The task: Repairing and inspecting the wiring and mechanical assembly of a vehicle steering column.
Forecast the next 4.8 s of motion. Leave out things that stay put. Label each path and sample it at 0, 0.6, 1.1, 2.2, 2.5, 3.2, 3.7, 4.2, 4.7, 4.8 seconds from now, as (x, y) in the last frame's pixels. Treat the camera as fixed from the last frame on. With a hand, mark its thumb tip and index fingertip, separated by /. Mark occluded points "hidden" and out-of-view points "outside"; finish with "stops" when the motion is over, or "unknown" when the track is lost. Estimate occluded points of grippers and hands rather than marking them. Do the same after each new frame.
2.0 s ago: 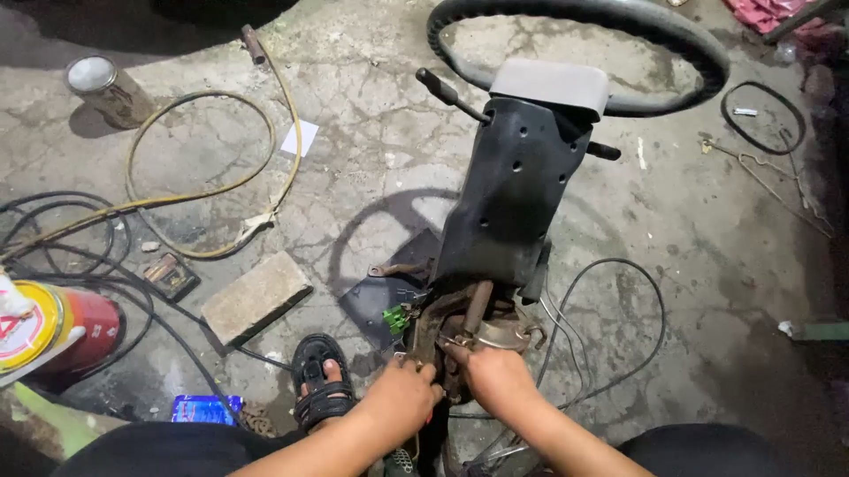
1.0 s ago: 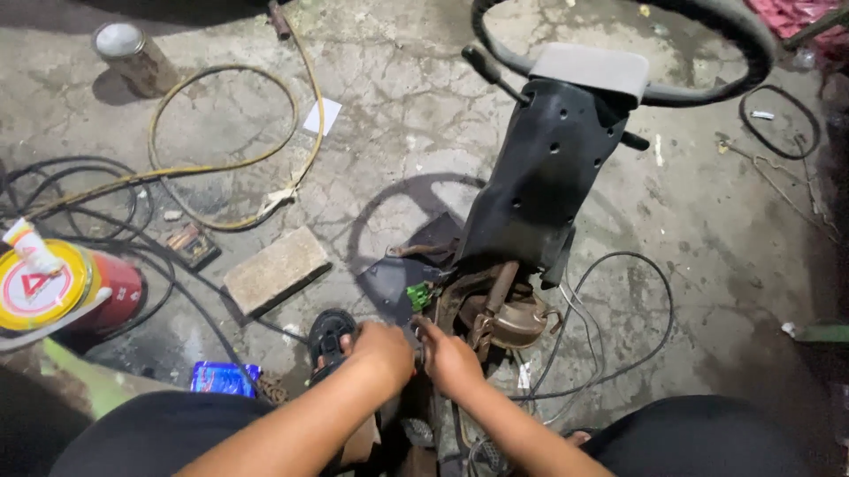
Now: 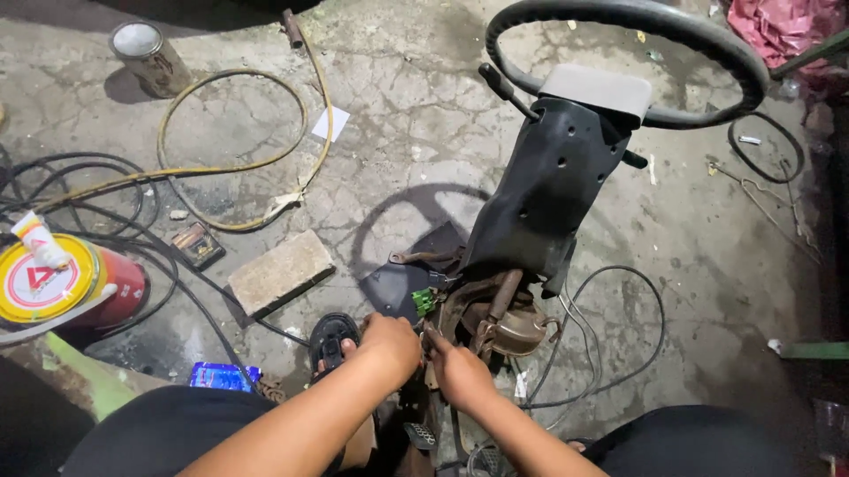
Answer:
wooden brush with red-tipped handle: hidden hidden hidden (412, 318) (416, 309) (414, 333) (419, 309) (426, 312) (426, 341) (423, 333)
left hand: (390, 365)/(401, 351) (401, 361)/(411, 349) (411, 352)/(416, 342) (413, 323)/(416, 313) (417, 317)/(415, 321) (408, 343)/(416, 337) (426, 316)/(417, 321) (436, 315)/(429, 314) (406, 349)/(406, 354) (402, 341)/(405, 344)

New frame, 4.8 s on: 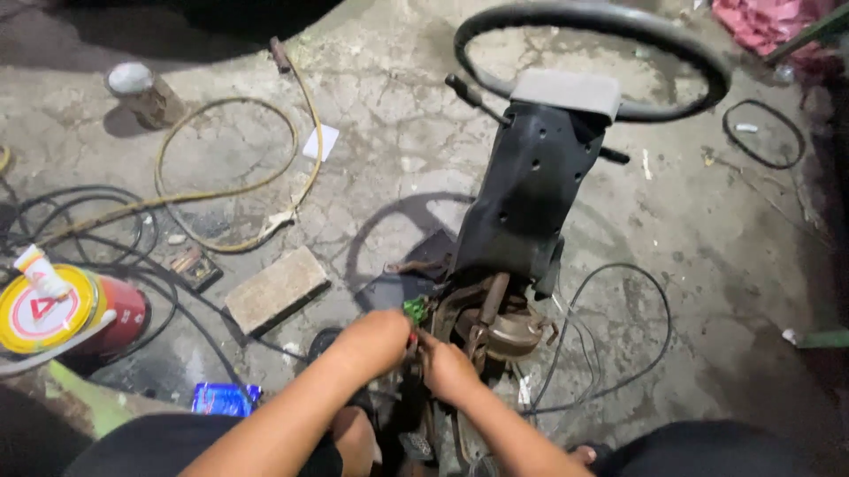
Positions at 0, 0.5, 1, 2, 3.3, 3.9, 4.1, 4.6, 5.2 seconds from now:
wooden brush with red-tipped handle: (411, 339) (416, 332) (415, 327) (407, 347) (405, 337) (441, 327) (433, 309) (441, 314) (448, 321)
folded piece of brown sandpaper: (422, 335) (425, 340) (419, 344) (415, 335) (419, 333) (527, 337) (502, 331) (499, 324) (497, 324)
left hand: (390, 349)/(395, 352) (391, 338)/(403, 341) (389, 341)/(405, 335) (387, 356)/(384, 363) (394, 342)/(401, 347) (462, 324)/(464, 320) (456, 305)/(460, 309) (465, 311)/(471, 311) (472, 318)/(468, 315)
right hand: (425, 351)/(410, 329) (425, 361)/(420, 350) (429, 374)/(418, 338) (424, 363)/(402, 329) (428, 364)/(417, 332) (528, 353)/(521, 328) (503, 346)/(494, 328) (490, 327)/(481, 308) (489, 323)/(492, 309)

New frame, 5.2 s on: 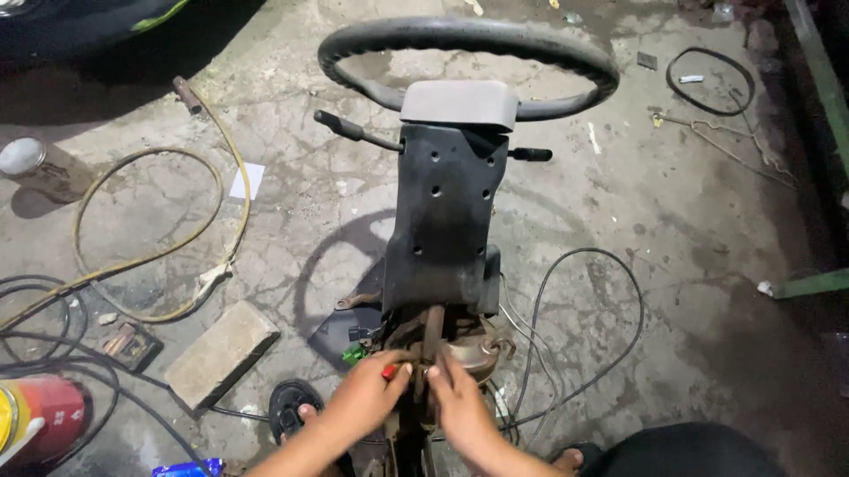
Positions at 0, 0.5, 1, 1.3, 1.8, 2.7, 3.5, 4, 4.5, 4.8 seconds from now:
wooden brush with red-tipped handle: (389, 371) (413, 349) (392, 274) (406, 249) (389, 252) (416, 374) (414, 368) (409, 353) (433, 396) (432, 404)
folded piece of brown sandpaper: (443, 363) (446, 326) (434, 249) (449, 229) (457, 230) (473, 383) (475, 354) (485, 344) (489, 354) (485, 355)
left hand: (411, 365)/(412, 358) (403, 367)/(439, 308) (395, 284)/(416, 242) (410, 263)/(413, 204) (417, 268)/(420, 232) (449, 398)/(438, 378) (419, 383)/(427, 372) (403, 371)/(426, 341) (459, 401)/(440, 386) (429, 402)/(435, 395)
right hand: (431, 367)/(439, 345) (438, 343)/(435, 333) (451, 91)/(472, 95) (470, 96)/(468, 81) (455, 88)/(471, 86) (457, 392)/(450, 383) (480, 377)/(469, 355) (494, 377)/(482, 342) (490, 378)/(485, 348) (490, 380)/(482, 358)

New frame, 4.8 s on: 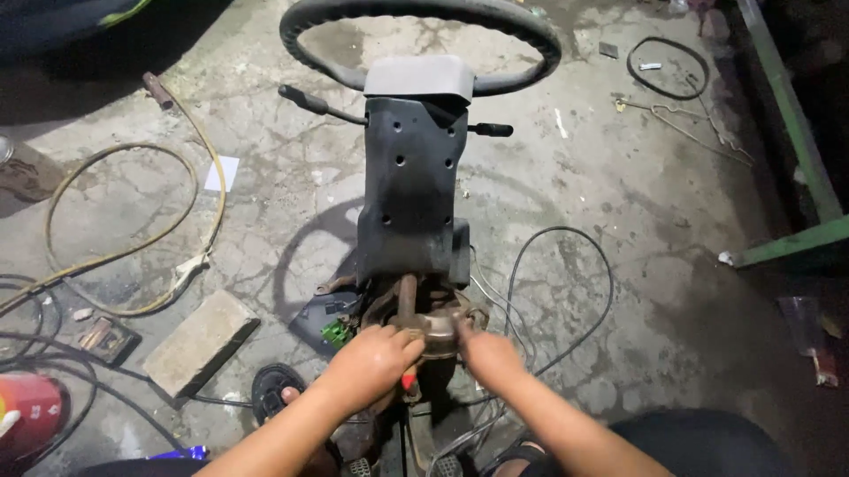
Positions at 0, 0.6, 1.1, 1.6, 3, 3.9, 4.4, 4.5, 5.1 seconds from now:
wooden brush with red-tipped handle: (409, 366) (407, 355) (411, 327) (399, 344) (408, 235) (379, 260) (358, 185) (365, 183) (407, 265)
folded piece of brown sandpaper: (462, 323) (445, 331) (442, 295) (401, 249) (454, 233) (425, 213) (421, 179) (397, 215) (444, 250)
left hand: (406, 364)/(411, 356) (392, 358)/(421, 336) (393, 333)/(413, 322) (385, 351)/(403, 343) (388, 248)/(414, 227) (375, 268)/(377, 277) (370, 193)/(365, 173) (374, 188)/(373, 168) (375, 270)/(412, 268)
right hand: (467, 346)/(459, 327) (445, 347)/(442, 336) (457, 312)/(444, 296) (437, 277)/(406, 244) (459, 265)/(455, 227) (444, 238)/(417, 208) (435, 215)/(423, 195) (421, 244)/(397, 219) (482, 274)/(444, 251)

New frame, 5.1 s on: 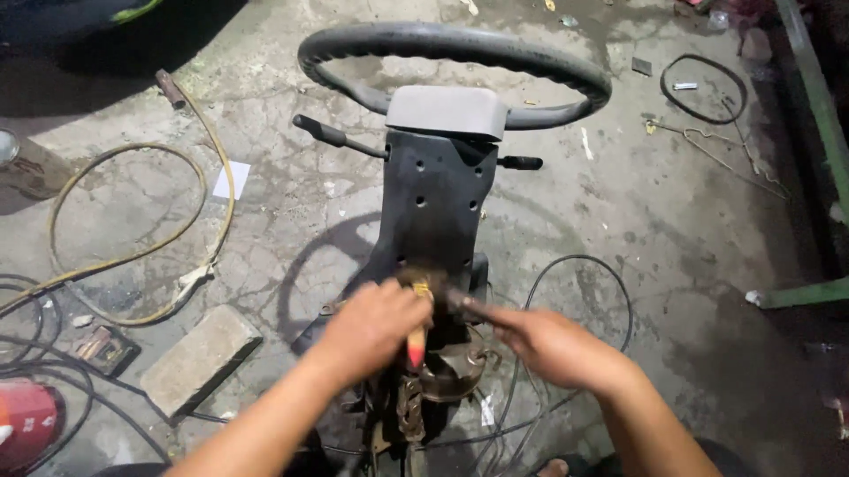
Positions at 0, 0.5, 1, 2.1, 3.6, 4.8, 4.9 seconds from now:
wooden brush with red-tipped handle: (419, 311) (408, 367) (403, 381) (424, 421) (432, 441) (502, 415) (504, 411)
folded piece of brown sandpaper: (460, 302) (450, 264) (394, 296) (452, 319) (450, 362) hidden hidden
left hand: (384, 315)/(424, 315) (387, 377)/(402, 378) (409, 393)/(398, 384) (415, 441)/(433, 426) (414, 434)/(425, 423) (481, 393)/(479, 392) (493, 394)/(490, 393)
right hand: (501, 333)/(460, 302) (469, 295)/(449, 260) (441, 326)/(398, 297) (453, 357)/(451, 313) (449, 393)/(436, 355) (478, 393)/(477, 380) (474, 394)/(474, 382)

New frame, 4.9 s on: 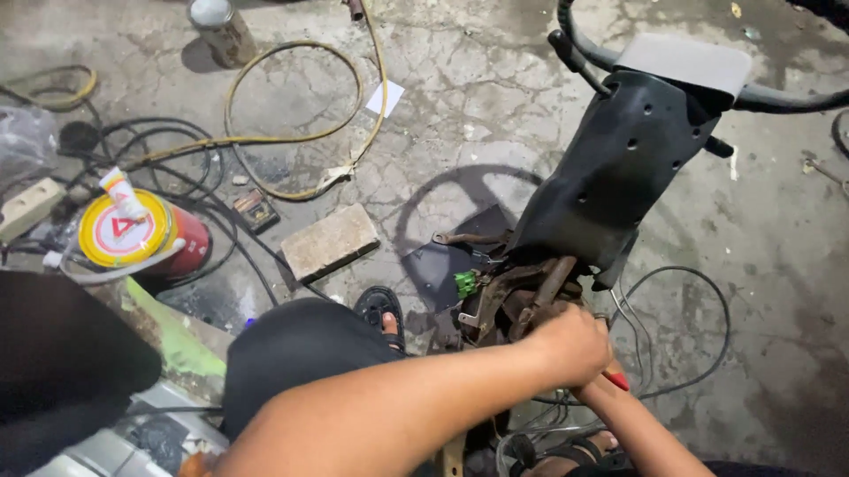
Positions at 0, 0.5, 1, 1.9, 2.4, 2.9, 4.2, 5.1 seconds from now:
wooden brush with red-tipped handle: (613, 376) (613, 381) (613, 374) (536, 380) (544, 368) (530, 367) (541, 373) (540, 372)
folded piece of brown sandpaper: hidden hidden hidden (603, 339) (571, 327) (588, 325) (591, 330) (608, 335)
left hand: (607, 358)/(601, 357) (616, 361)/(612, 357) (602, 351)/(600, 347) (547, 361)/(553, 360) (550, 360)/(566, 344) (535, 360)/(552, 340) (545, 361)/(553, 347) (543, 357)/(553, 345)
right hand: (569, 358)/(569, 349) (582, 366)/(581, 362) (579, 369)/(579, 370) (601, 358)/(598, 332) (576, 358)/(562, 319) (588, 359)/(580, 345) (589, 370)/(585, 348) (603, 354)/(601, 340)

